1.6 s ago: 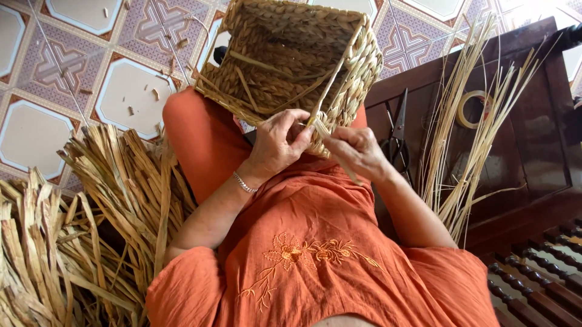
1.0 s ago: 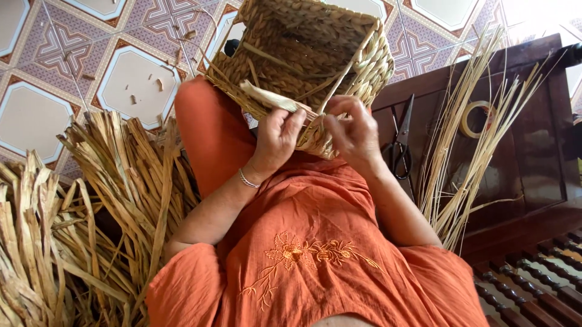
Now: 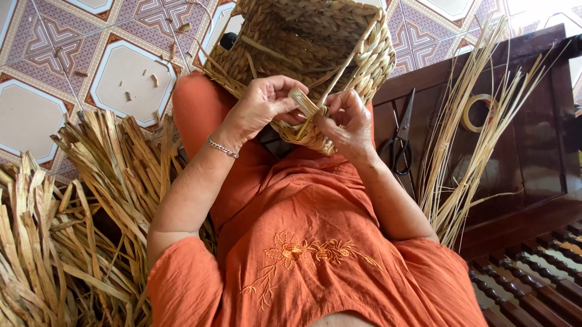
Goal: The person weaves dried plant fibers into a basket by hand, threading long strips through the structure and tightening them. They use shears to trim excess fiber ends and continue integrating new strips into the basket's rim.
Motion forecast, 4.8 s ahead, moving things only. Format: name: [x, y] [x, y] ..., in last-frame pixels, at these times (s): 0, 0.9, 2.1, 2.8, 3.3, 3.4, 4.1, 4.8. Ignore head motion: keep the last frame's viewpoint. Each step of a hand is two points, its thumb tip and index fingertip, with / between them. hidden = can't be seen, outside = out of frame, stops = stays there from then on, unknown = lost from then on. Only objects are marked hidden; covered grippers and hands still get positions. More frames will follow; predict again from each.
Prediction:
woven square basket: [305, 59] [302, 57] [301, 59] [301, 52] [298, 56] [299, 51] stops
flat dried fiber weaving strip: [304, 102] [304, 101] [312, 127] [317, 99] [278, 94] [272, 84] [281, 77] [298, 84]
left hand: [298, 100]/[304, 91] [307, 107]/[312, 102] [304, 129]/[295, 126] [307, 98]/[296, 86] [290, 93]/[291, 110] [280, 87]/[285, 104] [275, 83]/[274, 65] [299, 84]/[300, 78]
right hand: [318, 118]/[333, 110] [319, 119]/[331, 114] [322, 155]/[329, 150] [332, 122]/[334, 120] [315, 105]/[315, 103] [316, 90]/[320, 76] [308, 112]/[304, 94] [303, 119]/[304, 101]

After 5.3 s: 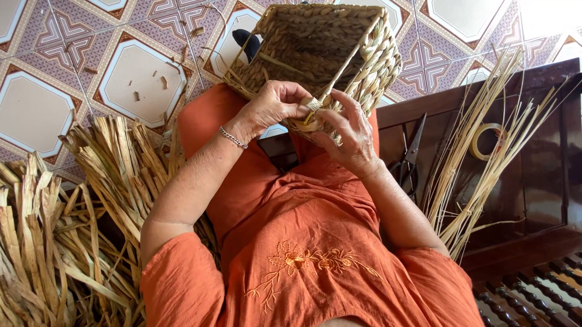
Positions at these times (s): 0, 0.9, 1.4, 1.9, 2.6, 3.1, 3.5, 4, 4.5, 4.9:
flat dried fiber weaving strip: [311, 104] [310, 104] [308, 105] [310, 105] [315, 108] [316, 126] [321, 129] [295, 105] [299, 115] [307, 110]
left hand: [308, 108]/[311, 102] [310, 108]/[317, 92] [308, 103]/[309, 96] [302, 102]/[311, 96] [312, 120]/[311, 91] [314, 118]/[309, 115] [315, 130]/[310, 116] [302, 107]/[302, 99] [294, 111]/[295, 105] [299, 105]/[304, 101]
right hand: [314, 132]/[320, 111] [317, 118]/[320, 110] [319, 114]/[318, 113] [323, 119]/[327, 119] [315, 122]/[329, 127] [320, 144]/[322, 151] [327, 141]/[329, 148] [320, 121]/[324, 109] [312, 137]/[312, 123] [312, 137]/[315, 124]

